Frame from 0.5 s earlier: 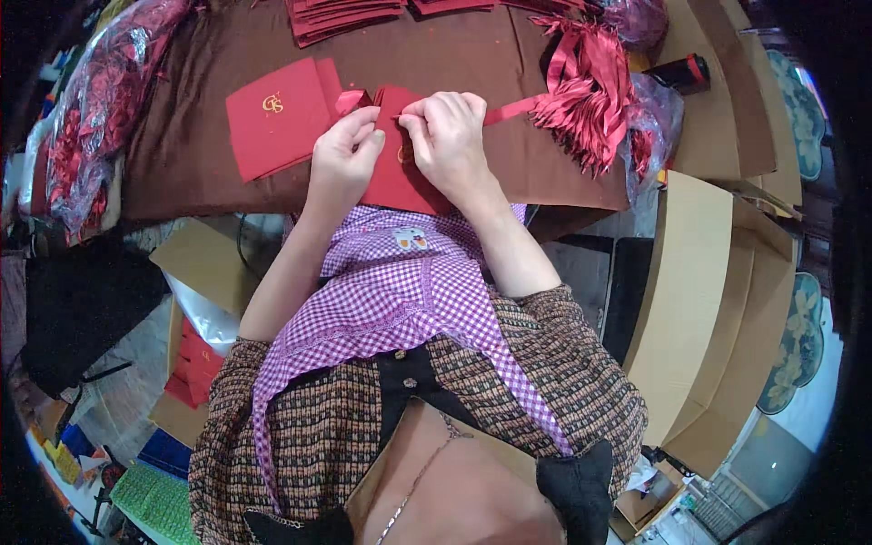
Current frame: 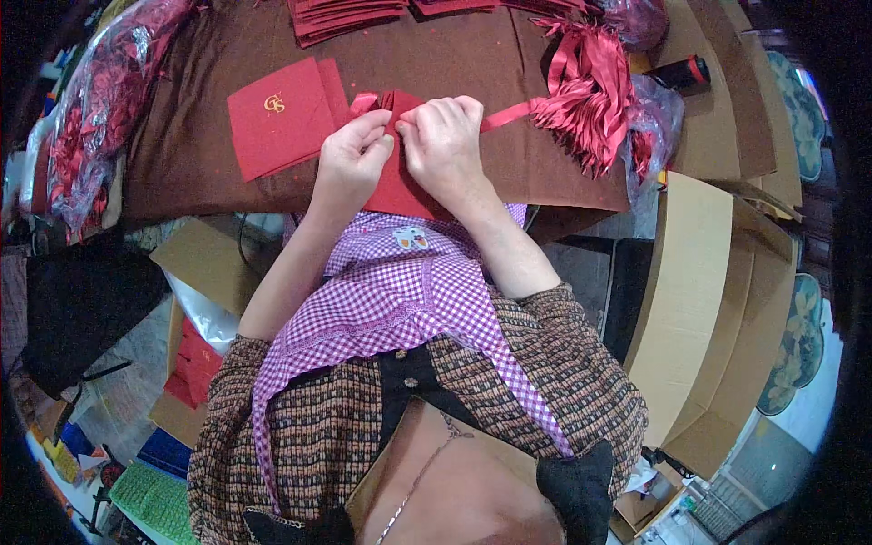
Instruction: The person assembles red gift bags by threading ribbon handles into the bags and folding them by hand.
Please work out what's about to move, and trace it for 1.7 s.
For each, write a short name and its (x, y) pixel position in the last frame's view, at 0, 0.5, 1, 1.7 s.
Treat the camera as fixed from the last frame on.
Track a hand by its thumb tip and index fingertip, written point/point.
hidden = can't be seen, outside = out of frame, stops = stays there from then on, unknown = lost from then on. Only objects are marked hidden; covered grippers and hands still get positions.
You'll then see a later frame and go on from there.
red satin ribbon handle: (493, 120) (492, 122) (427, 146) (420, 117)
left hand: (386, 138)/(386, 116) (385, 136)/(388, 122) (380, 147)/(384, 141) (355, 148)/(347, 143)
right hand: (404, 125)/(412, 124) (412, 131)/(414, 126) (418, 122)/(411, 116) (461, 95)/(454, 84)

